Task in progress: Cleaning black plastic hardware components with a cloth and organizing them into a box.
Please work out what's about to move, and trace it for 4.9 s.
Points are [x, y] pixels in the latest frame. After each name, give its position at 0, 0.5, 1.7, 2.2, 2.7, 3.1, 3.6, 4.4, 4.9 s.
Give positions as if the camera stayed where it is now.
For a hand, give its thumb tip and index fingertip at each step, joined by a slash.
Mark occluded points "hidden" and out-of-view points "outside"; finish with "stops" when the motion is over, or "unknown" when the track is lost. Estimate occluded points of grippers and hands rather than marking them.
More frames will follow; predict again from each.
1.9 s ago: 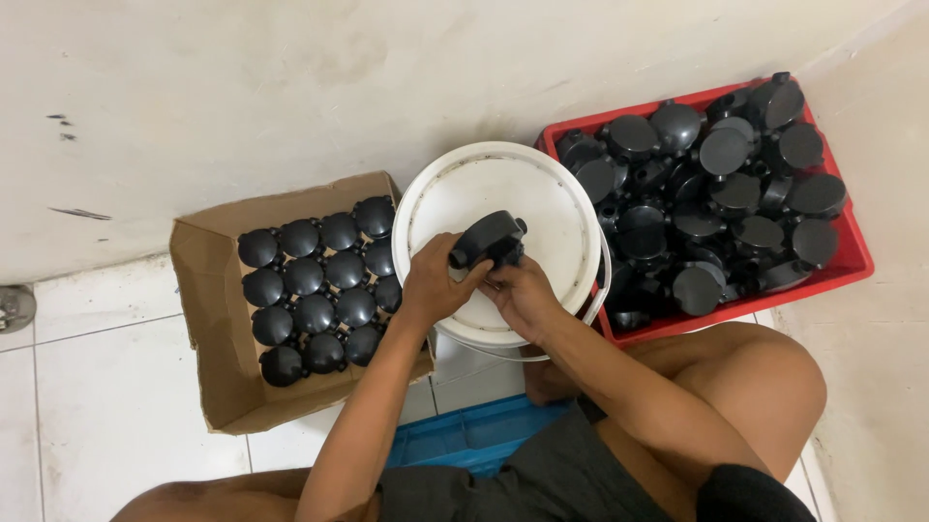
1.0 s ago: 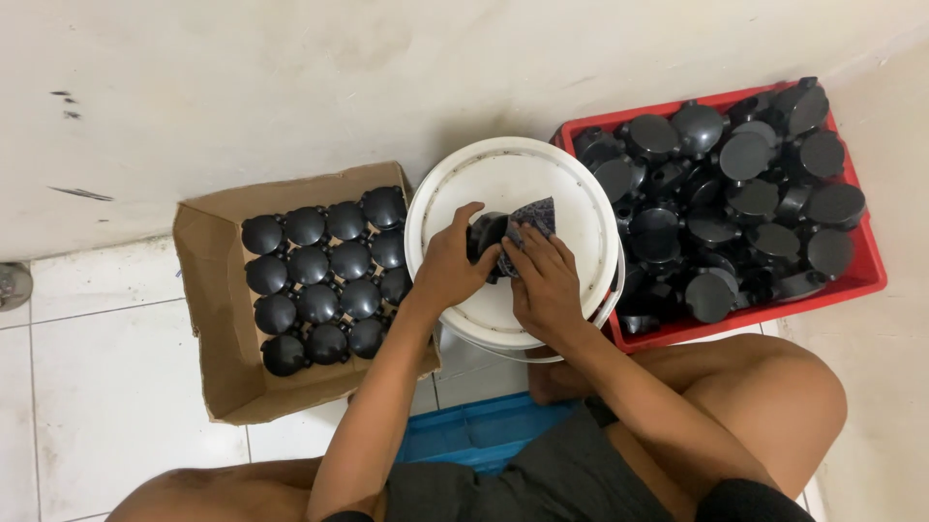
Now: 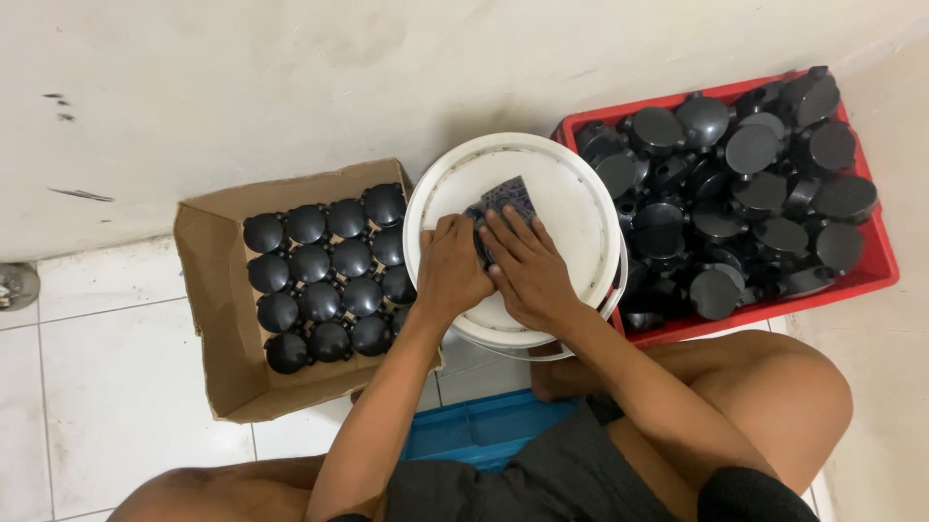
round black plastic junction box: [486, 236] [495, 225] [504, 221] [512, 237] [505, 236] [494, 228] [339, 207] [365, 251] [375, 235]
blue patterned cloth: [502, 209] [503, 216] [542, 239] [533, 261] [555, 206] [563, 204] stops
left hand: [492, 266]/[475, 219] [498, 268]/[469, 193] [505, 259]/[488, 193] [510, 276]/[504, 208] [503, 255]/[486, 218] [470, 236]/[462, 213] [306, 204]/[290, 180] [360, 258]/[349, 245] [369, 245]/[357, 236]
right hand: [490, 264]/[480, 230] [490, 258]/[479, 224] [567, 224]/[544, 209] [589, 214]/[526, 224] [556, 243]/[567, 187] [515, 246]/[535, 213] [377, 243]/[383, 200] [359, 270]/[386, 260] [372, 261]/[393, 246]

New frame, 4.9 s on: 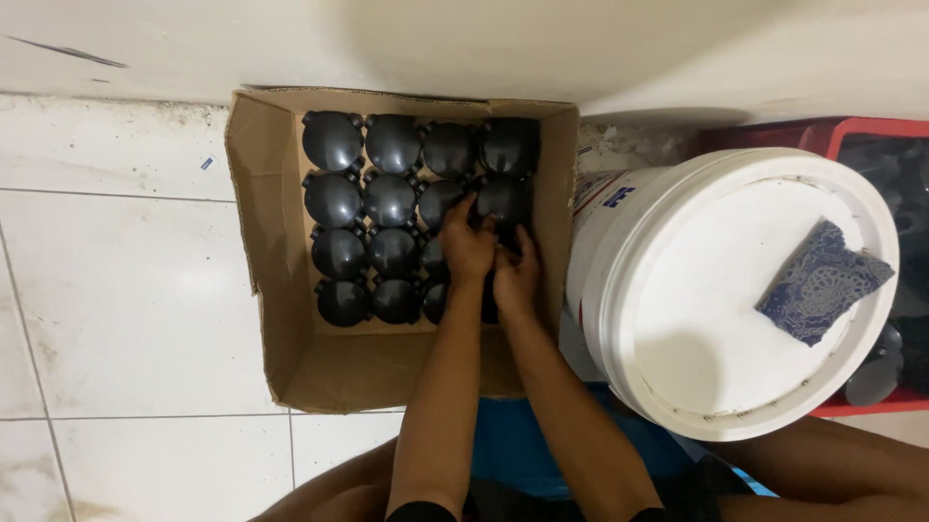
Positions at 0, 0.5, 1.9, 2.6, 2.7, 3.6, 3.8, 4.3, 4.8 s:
round black plastic junction box: [502, 202] [505, 203] [513, 206] [514, 203] [513, 202] [524, 210] [532, 224] hidden hidden
left hand: [489, 212]/[473, 191] [488, 214]/[474, 203] [485, 232]/[480, 209] [483, 228]/[478, 207] [485, 230]/[479, 208] [492, 225]/[485, 199] [495, 228]/[490, 199] [661, 309]/[724, 258] outside
right hand: [499, 244]/[522, 223] [504, 241]/[514, 225] [508, 240]/[514, 213] [508, 236]/[513, 216] [508, 239]/[512, 218] [526, 246]/[527, 218] [533, 256]/[537, 220] [693, 373]/[730, 269] outside

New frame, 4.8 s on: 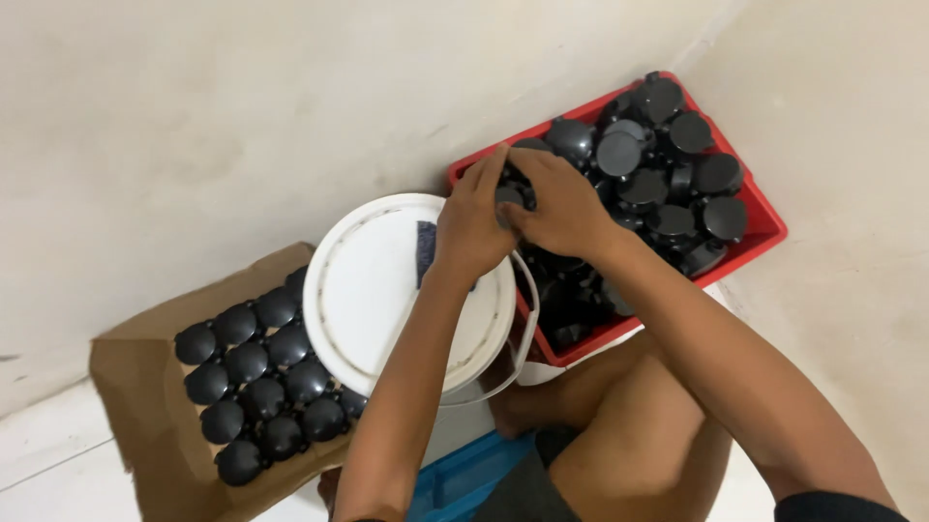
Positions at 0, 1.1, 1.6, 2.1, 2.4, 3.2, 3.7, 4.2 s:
round black plastic junction box: [618, 296] [618, 296] [618, 296] [618, 296] [618, 296] [626, 294] [644, 235] [472, 254]
left hand: [505, 216]/[502, 146] [649, 162]/[645, 93] [647, 197]/[649, 118] [617, 242]/[601, 188] [599, 263]/[583, 199] [611, 313]/[618, 255] [614, 273]/[624, 193] [456, 310]/[431, 208]

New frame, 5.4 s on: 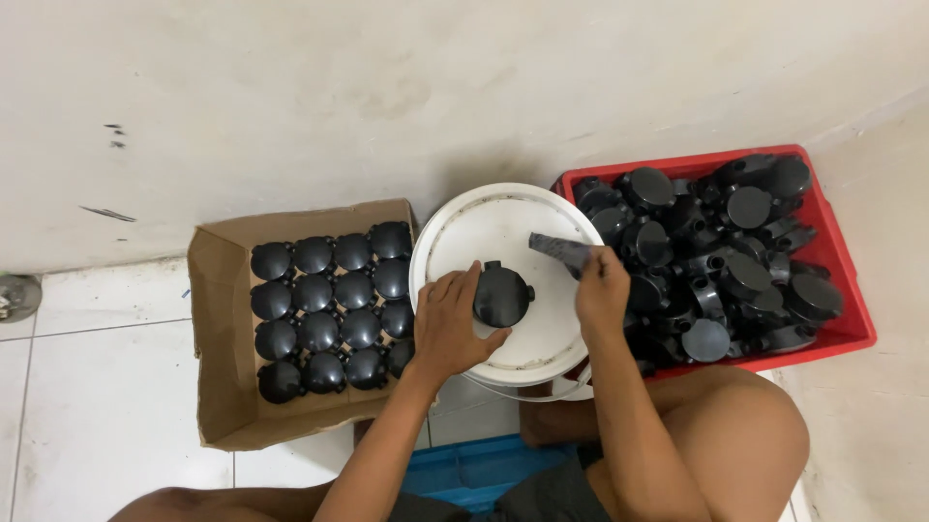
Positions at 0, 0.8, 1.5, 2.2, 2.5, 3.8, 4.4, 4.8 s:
blue patterned cloth: [563, 252] [516, 302] [506, 292] [511, 277] [506, 291] [529, 282] [517, 280] [507, 302]
left hand: [508, 331]/[479, 264] [492, 332]/[472, 254] [491, 329]/[474, 253] [479, 321]/[471, 251] [480, 318]/[471, 250] [501, 325]/[473, 250] [498, 322]/[472, 253] [489, 314]/[468, 253]
right hand: [592, 261]/[577, 261] [502, 347]/[511, 305] [490, 325]/[500, 280] [483, 316]/[492, 272] [477, 354]/[484, 304] [507, 320]/[520, 282] [499, 314]/[514, 276] [474, 352]/[479, 309]

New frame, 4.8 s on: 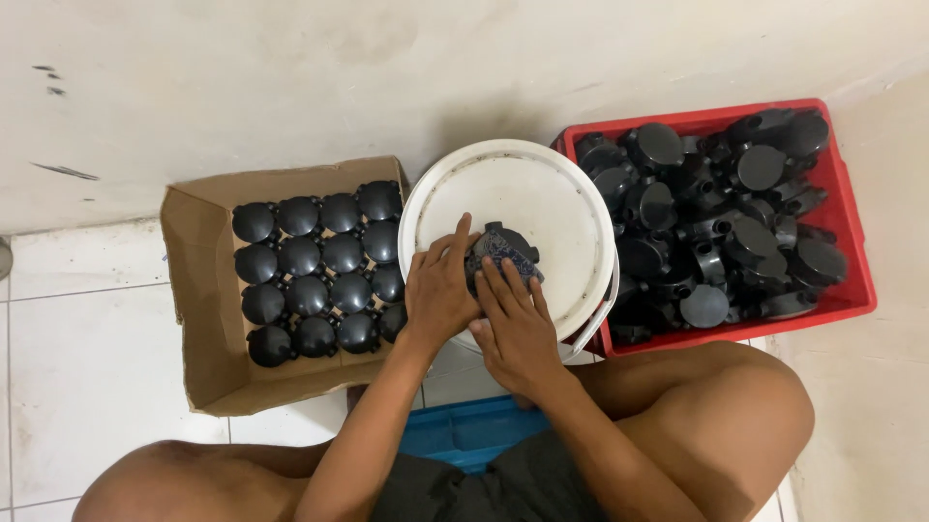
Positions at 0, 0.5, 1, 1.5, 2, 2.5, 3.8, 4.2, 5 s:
blue patterned cloth: [507, 267] [513, 242] [504, 233] [515, 234] [524, 231] [549, 242] [546, 239] [538, 263] [548, 244]
round black plastic junction box: [498, 255] [494, 252] [490, 250] [493, 253] [496, 254] [503, 246] [518, 240] [521, 235] [522, 230]
left hand: [487, 280]/[464, 215] [479, 284]/[465, 213] [471, 278]/[465, 212] [503, 283]/[468, 210] [506, 290]/[472, 213] [497, 280]/[470, 215] [512, 273]/[508, 234] [516, 268]/[503, 240] [517, 265]/[505, 212]
right hand: [470, 320]/[476, 275] [485, 288]/[503, 243] [479, 269]/[498, 226] [504, 268]/[520, 229] [510, 255]/[520, 221] [505, 280]/[530, 234] [542, 254]/[552, 223] [532, 279]/[548, 252] [528, 255]/[556, 231]

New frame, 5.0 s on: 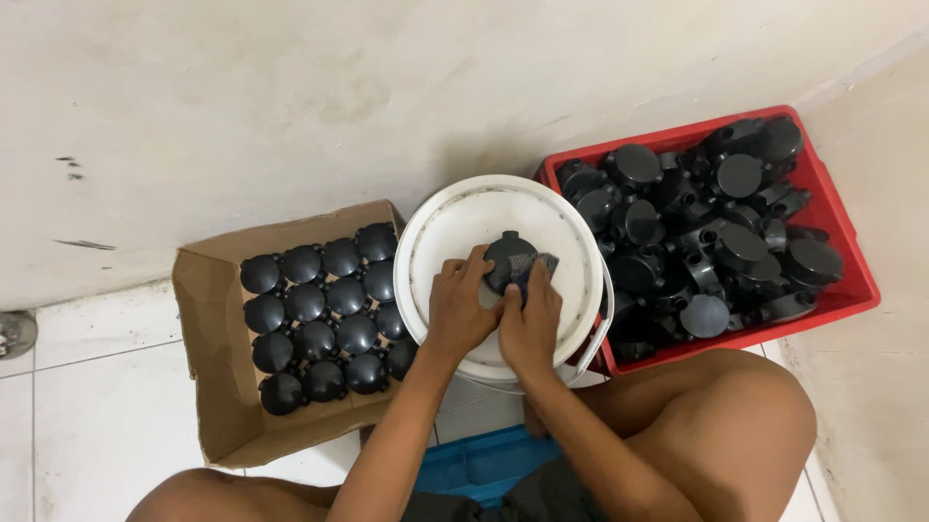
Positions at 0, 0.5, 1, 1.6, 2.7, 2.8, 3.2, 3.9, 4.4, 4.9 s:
blue patterned cloth: [534, 274] [529, 260] [538, 317] [521, 268] [546, 300] [534, 302] [531, 297] [530, 307] [531, 299] [578, 276]
round black plastic junction box: [508, 262] [507, 276] [499, 286] [500, 285] [504, 278] [502, 279] [501, 274] [505, 281] [480, 261] [491, 278]
left hand: [507, 296]/[490, 247] [507, 309]/[500, 269] [520, 319]/[496, 261] [511, 317]/[496, 251] [519, 306]/[496, 254] [520, 307]/[497, 254] [518, 300]/[491, 249] [518, 310]/[501, 268] [501, 283]/[468, 248] [501, 303]/[490, 257]
right hand: [515, 286]/[541, 261] [517, 268]/[536, 248] [539, 305]/[532, 312] [520, 279]/[523, 262] [549, 309]/[570, 264] [540, 318]/[557, 267] [543, 313]/[568, 269] [533, 291]/[533, 278] [531, 316]/[516, 301] [557, 278]/[582, 253]

